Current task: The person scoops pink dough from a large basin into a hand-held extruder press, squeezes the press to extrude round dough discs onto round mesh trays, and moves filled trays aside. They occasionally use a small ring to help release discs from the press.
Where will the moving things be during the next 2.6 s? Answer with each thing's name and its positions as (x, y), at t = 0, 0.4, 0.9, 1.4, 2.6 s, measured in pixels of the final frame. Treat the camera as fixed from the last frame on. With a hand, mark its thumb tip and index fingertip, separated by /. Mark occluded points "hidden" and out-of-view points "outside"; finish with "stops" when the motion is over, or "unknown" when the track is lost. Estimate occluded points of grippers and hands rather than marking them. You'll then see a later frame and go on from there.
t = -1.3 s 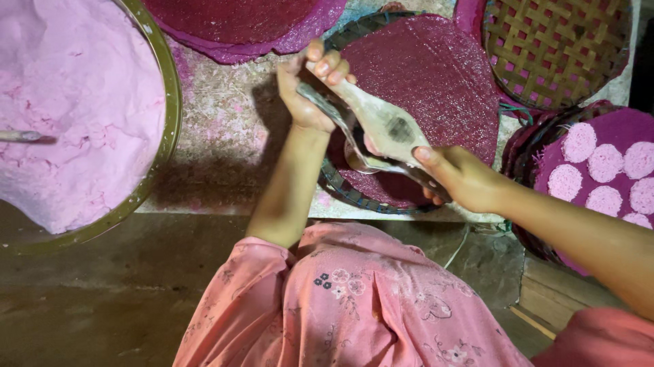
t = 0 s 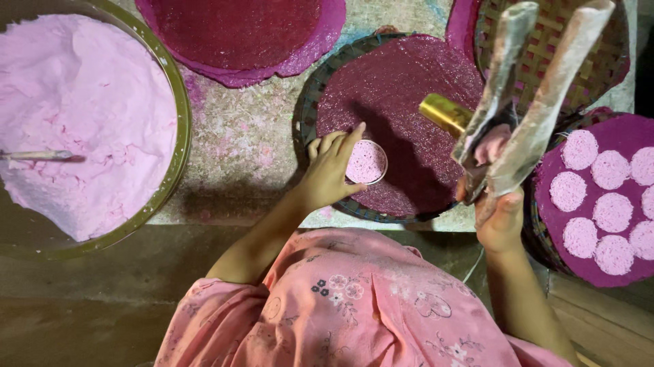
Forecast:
metal dough extruder press with brass nozzle: (503, 131) (513, 140) (514, 142) (510, 129) (502, 133)
small white ring: (365, 162) (367, 161) (356, 106) stops
left hand: (366, 191)/(361, 125) (367, 190)/(367, 123) (352, 124)/(335, 67) (326, 126)/(341, 114) (345, 125)/(345, 120)
right hand: (520, 201)/(479, 160) (529, 207)/(492, 164) (524, 212)/(490, 169) (518, 196)/(480, 158) (511, 195)/(471, 162)

